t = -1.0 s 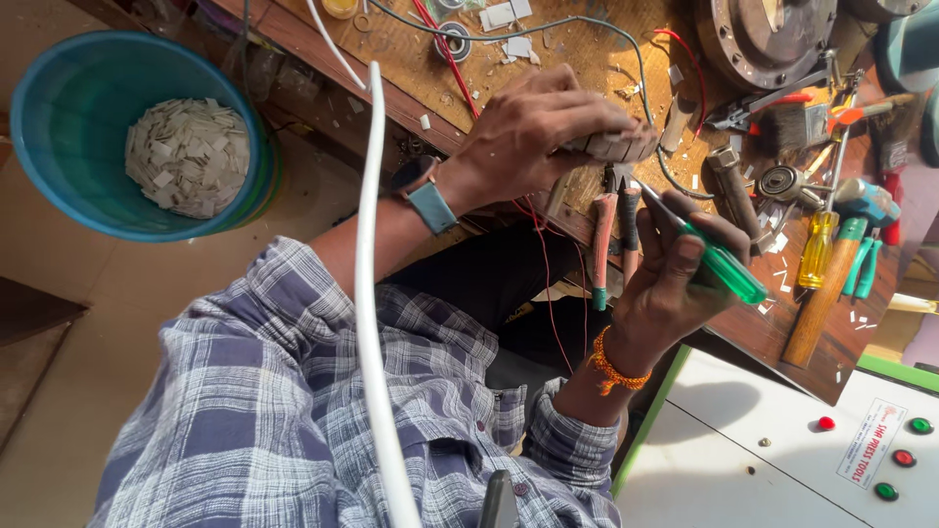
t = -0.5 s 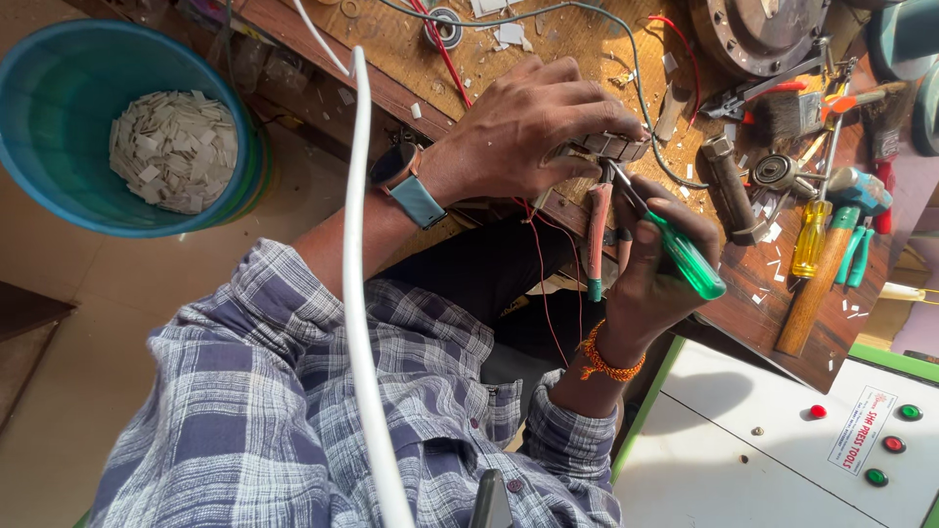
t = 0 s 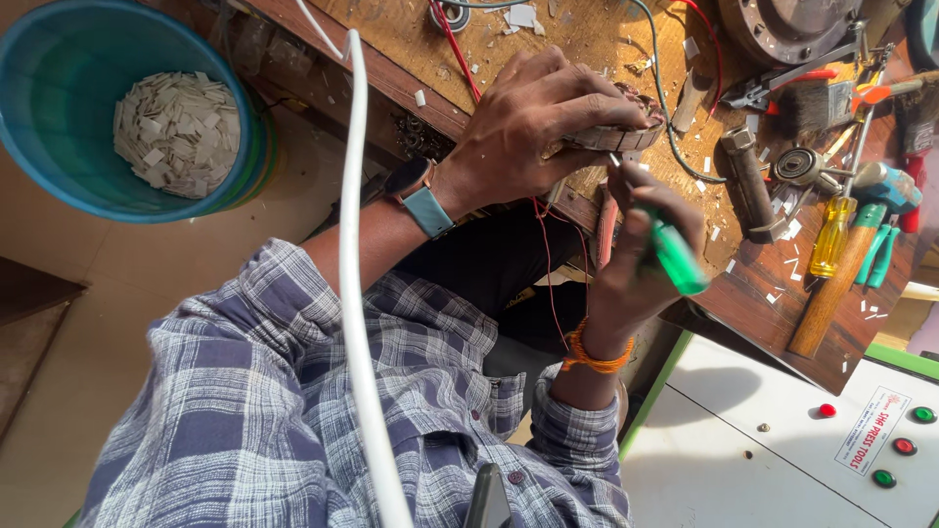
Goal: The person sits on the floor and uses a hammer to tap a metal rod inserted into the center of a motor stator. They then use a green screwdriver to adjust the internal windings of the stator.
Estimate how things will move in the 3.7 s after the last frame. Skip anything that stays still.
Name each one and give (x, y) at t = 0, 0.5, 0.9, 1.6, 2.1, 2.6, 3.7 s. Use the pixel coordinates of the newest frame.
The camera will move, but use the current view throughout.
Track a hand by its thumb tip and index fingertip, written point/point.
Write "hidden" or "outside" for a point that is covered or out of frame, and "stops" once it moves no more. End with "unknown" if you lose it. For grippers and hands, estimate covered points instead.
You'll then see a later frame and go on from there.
green-handled screwdriver: (663, 242) (660, 246) (733, 242) (732, 196) (713, 224) (687, 233) (718, 202)
motor stator with shaft and wires: (609, 129) (606, 133) (608, 130) (610, 126) (601, 136) (601, 135) (591, 134)
left hand: (613, 164)/(644, 118) (614, 169)/(641, 125) (611, 164)/(637, 122) (624, 152)/(656, 114) (612, 159)/(642, 124) (604, 161)/(635, 125) (625, 81)/(598, 81)
right hand: (638, 209)/(642, 190) (636, 212)/(646, 199) (726, 227)/(726, 206) (705, 179)/(705, 165) (702, 217)/(707, 198) (665, 210)/(679, 192) (615, 241)/(682, 198)

